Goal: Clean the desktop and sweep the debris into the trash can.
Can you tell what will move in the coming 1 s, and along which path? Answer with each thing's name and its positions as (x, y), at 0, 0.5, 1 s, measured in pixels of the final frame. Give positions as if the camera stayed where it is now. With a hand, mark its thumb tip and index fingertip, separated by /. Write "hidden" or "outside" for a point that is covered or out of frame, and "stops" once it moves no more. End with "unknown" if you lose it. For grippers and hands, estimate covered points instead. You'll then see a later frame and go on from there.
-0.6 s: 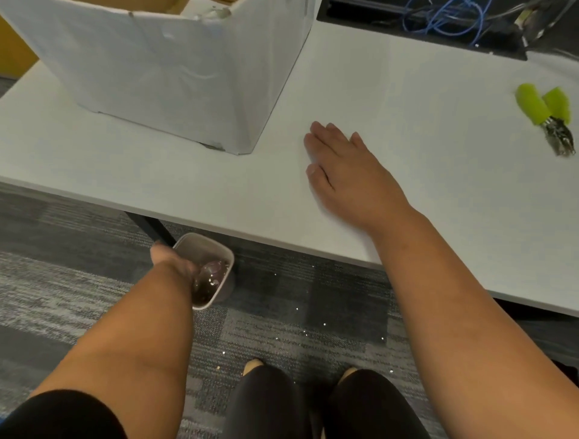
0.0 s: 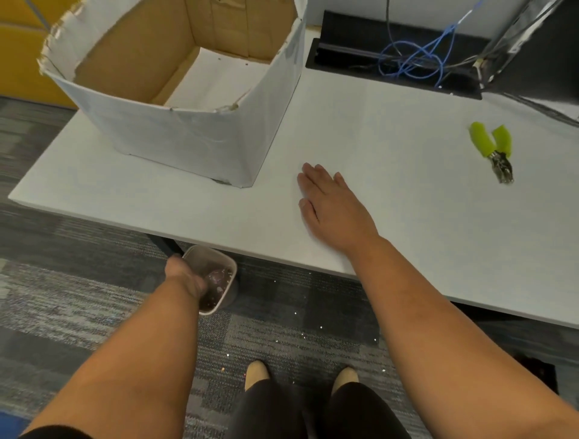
left hand: (180, 253)/(191, 256) (214, 268)/(223, 263) (300, 266)/(308, 280)
right hand: (305, 199)/(302, 174) (327, 227)/(324, 197) (374, 255)/(363, 222)

